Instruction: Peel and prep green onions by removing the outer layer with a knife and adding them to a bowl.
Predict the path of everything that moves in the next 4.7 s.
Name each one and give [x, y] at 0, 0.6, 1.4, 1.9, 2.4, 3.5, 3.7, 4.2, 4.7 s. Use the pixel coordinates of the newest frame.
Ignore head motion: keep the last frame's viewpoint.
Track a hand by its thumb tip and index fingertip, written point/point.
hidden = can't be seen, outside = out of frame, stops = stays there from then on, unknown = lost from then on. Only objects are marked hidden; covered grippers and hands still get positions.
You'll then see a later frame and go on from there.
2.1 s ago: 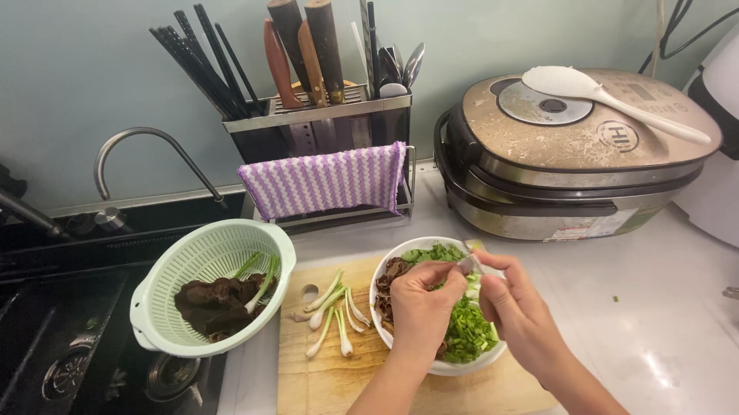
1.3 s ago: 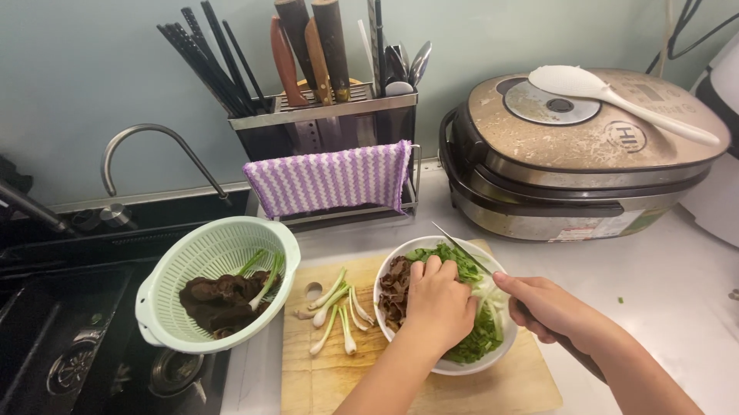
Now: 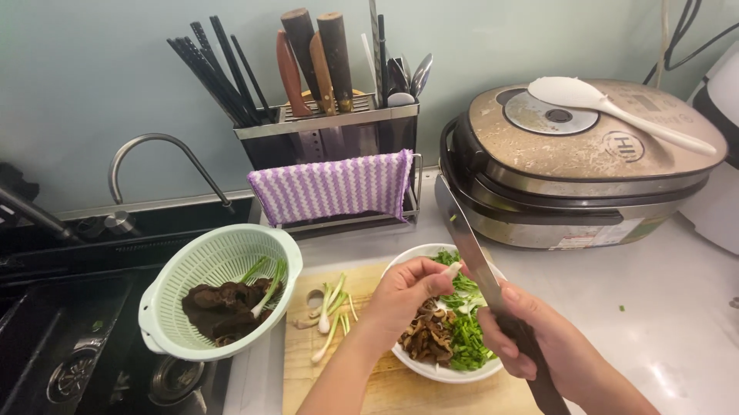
dark-handled kitchen knife: [497, 302] [498, 313] [485, 305] [492, 298] [540, 300] [499, 312] [497, 314] [500, 315] [489, 307]
green onion with white stem: [453, 272] [458, 286] [470, 287] [478, 274] [395, 253] [461, 282] [460, 285] [463, 285] [473, 290]
left hand: [446, 277]/[452, 276] [453, 287]/[454, 286] [464, 283]/[450, 270] [472, 275]/[477, 266] [387, 251]/[395, 253] [455, 287]/[451, 275] [455, 287]/[450, 282] [456, 287]/[449, 280] [467, 291]/[442, 269]
right hand: [508, 286]/[461, 272] [508, 293]/[466, 301] [495, 292]/[465, 294] [500, 279]/[477, 281] [538, 273]/[533, 308] [507, 291]/[465, 286] [501, 292]/[465, 284] [503, 289]/[466, 286] [500, 289]/[469, 294]

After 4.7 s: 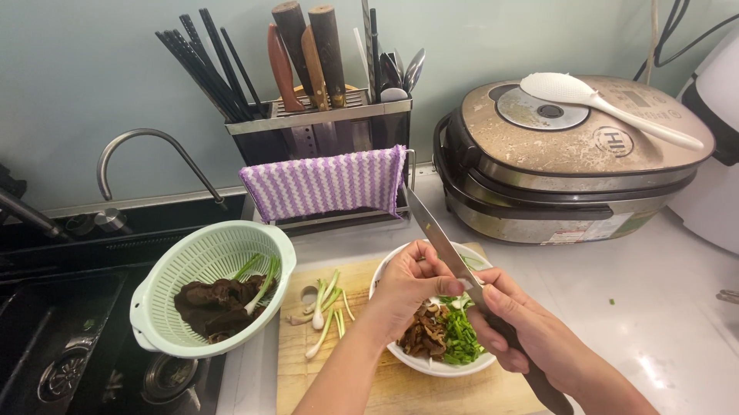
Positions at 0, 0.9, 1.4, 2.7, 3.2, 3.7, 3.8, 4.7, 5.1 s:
dark-handled kitchen knife: [482, 301] [483, 298] [543, 273] [489, 290] [482, 309] [482, 310] [481, 310] [476, 288] [475, 284]
green onion with white stem: [465, 284] [475, 272] [454, 266] [469, 295] hidden hidden hidden hidden hidden
thin green onion: [348, 307] [348, 307] [348, 307] [375, 267] [440, 274] [449, 283] [450, 284] [468, 270] [472, 272]
left hand: [460, 286]/[435, 264] [470, 279]/[471, 278] [437, 272]/[442, 271] [381, 273]/[385, 273] [435, 277]/[437, 248] [445, 283]/[443, 249] [446, 286]/[443, 249] [464, 279]/[467, 276] [457, 275]/[459, 279]
right hand: [492, 283]/[462, 288] [489, 286]/[466, 269] [553, 251]/[521, 247] [489, 273]/[459, 270] [493, 286]/[480, 337] [490, 287]/[451, 297] [489, 288]/[453, 294] [483, 291]/[463, 267] [484, 289]/[466, 270]

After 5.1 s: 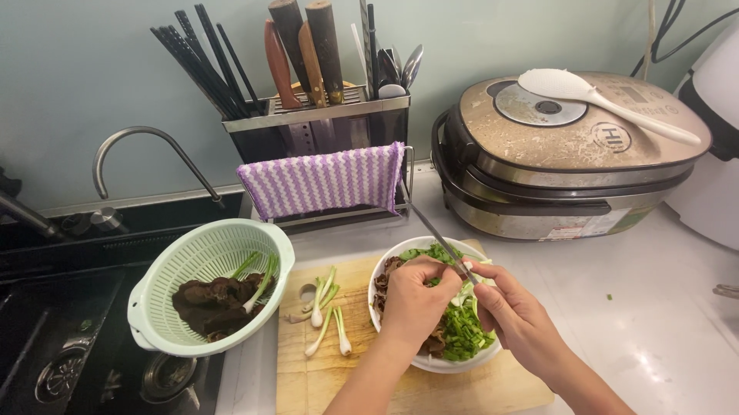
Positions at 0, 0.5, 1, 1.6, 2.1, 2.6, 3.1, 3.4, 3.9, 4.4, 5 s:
dark-handled kitchen knife: [475, 282] [552, 274] [511, 294] [526, 274] [472, 298] [484, 288] [485, 297] [482, 308] [474, 311] [466, 283] [466, 277]
thin green onion: [471, 270] [445, 270] [460, 288] [480, 293] hidden hidden hidden hidden hidden hidden hidden
green onion with round bulb: [318, 308] [318, 308] [318, 308] [312, 305] [448, 276] [450, 261] [444, 279] [444, 279] [443, 283] [452, 255] [460, 247]
left hand: [457, 273]/[459, 277] [429, 278]/[426, 281] [445, 279]/[439, 276] [321, 304]/[315, 288] [441, 268]/[445, 255] [447, 277]/[448, 243] [437, 281]/[447, 279] [436, 284]/[440, 279] [438, 291]/[441, 285] [458, 272]/[464, 255] [458, 281]/[468, 255]
right hand: [484, 287]/[466, 268] [556, 251]/[530, 252] [490, 291]/[489, 295] [500, 269]/[496, 268] [482, 288]/[445, 264] [496, 268]/[444, 262] [497, 280]/[453, 273] [493, 293]/[451, 278] [486, 300]/[454, 287] [470, 286]/[454, 263] [480, 288]/[462, 266]

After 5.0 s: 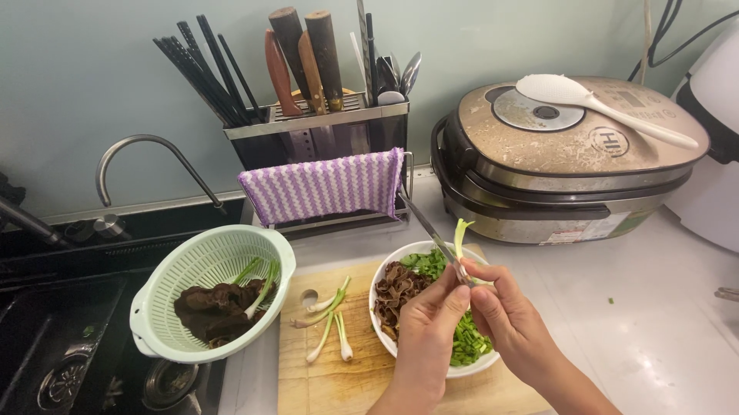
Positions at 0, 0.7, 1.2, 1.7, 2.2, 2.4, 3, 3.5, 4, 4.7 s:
dark-handled kitchen knife: [468, 282] [543, 257] [506, 294] [494, 302] [495, 312] [491, 310] [480, 298] [479, 282] [484, 289] [528, 271]
green onion with round bulb: [461, 254] [403, 252] [414, 255] [454, 278] [454, 281] [453, 283] [459, 283] [473, 269] [479, 275] [464, 271]
left hand: [459, 287]/[469, 260] [403, 267]/[400, 259] [412, 256]/[430, 255] [448, 279]/[452, 274] [449, 283]/[458, 283] [446, 283]/[453, 285] [454, 283]/[462, 285] [474, 280]/[469, 277] [473, 283]/[477, 272] [445, 282]/[448, 275]
right hand: [482, 293]/[463, 271] [554, 249]/[536, 243] [492, 296]/[495, 284] [503, 280]/[462, 284] [500, 288]/[459, 280] [502, 295]/[463, 290] [491, 286]/[458, 284] [489, 286]/[472, 271] [492, 288]/[471, 266] [535, 258]/[510, 240]

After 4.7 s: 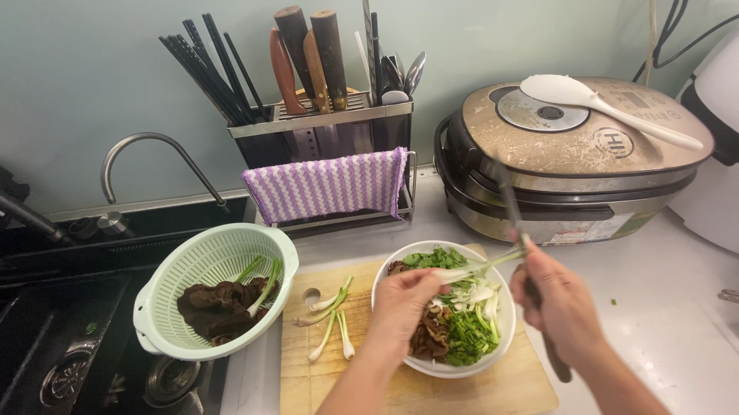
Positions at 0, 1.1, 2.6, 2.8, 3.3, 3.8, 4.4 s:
dark-handled kitchen knife: [528, 271] [511, 294] [498, 303] [498, 308] [483, 305] [488, 292] [534, 288]
green onion with round bulb: [464, 271] [482, 293] hidden hidden hidden hidden hidden
green onion with long pale stem: [330, 301] [336, 300] [453, 276] [455, 286] [469, 294] [467, 266] [377, 259]
left hand: [445, 282]/[448, 275] [326, 299]/[329, 291] [443, 277]/[459, 282] [449, 281]/[463, 288] [454, 291]/[462, 298] [485, 282]/[456, 271] [369, 241]/[375, 250]
right hand: [536, 258]/[510, 241] [498, 265]/[502, 303] [504, 284]/[470, 296] [505, 289]/[461, 289] [492, 294]/[457, 282] [496, 276]/[471, 270] [532, 269]/[535, 306]

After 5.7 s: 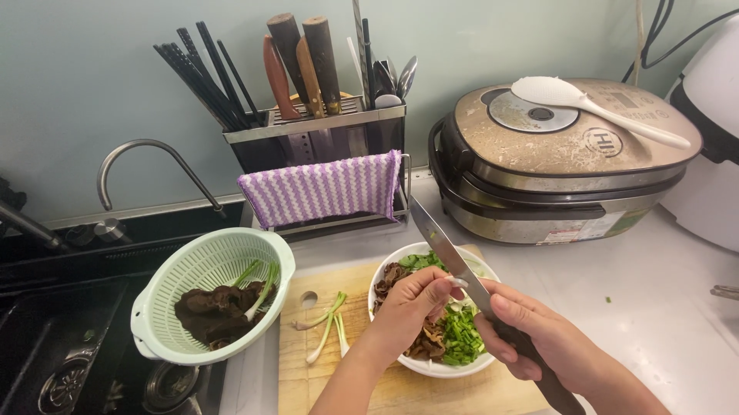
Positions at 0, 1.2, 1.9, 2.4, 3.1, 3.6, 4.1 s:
dark-handled kitchen knife: [491, 309] [473, 297] [535, 274] [513, 300] [507, 285] [521, 281] [494, 284]
green onion with long pale stem: [458, 284] [463, 279] [436, 260] [470, 285] [470, 289] [470, 289] hidden
green onion with brownish bulb: [316, 322] [316, 322] [316, 322] [316, 322] [314, 316] [326, 300] [415, 250]
left hand: [444, 281]/[458, 291] [453, 278]/[466, 273] [431, 271]/[439, 270] [455, 296]/[468, 283] [324, 308]/[324, 296] [317, 324]/[315, 297] [448, 270]/[440, 259]
right hand: [497, 289]/[459, 294] [474, 294]/[463, 253] [534, 252]/[519, 238] [487, 277]/[481, 296] [488, 272]/[478, 270] [500, 266]/[493, 267] [469, 289]/[457, 284]

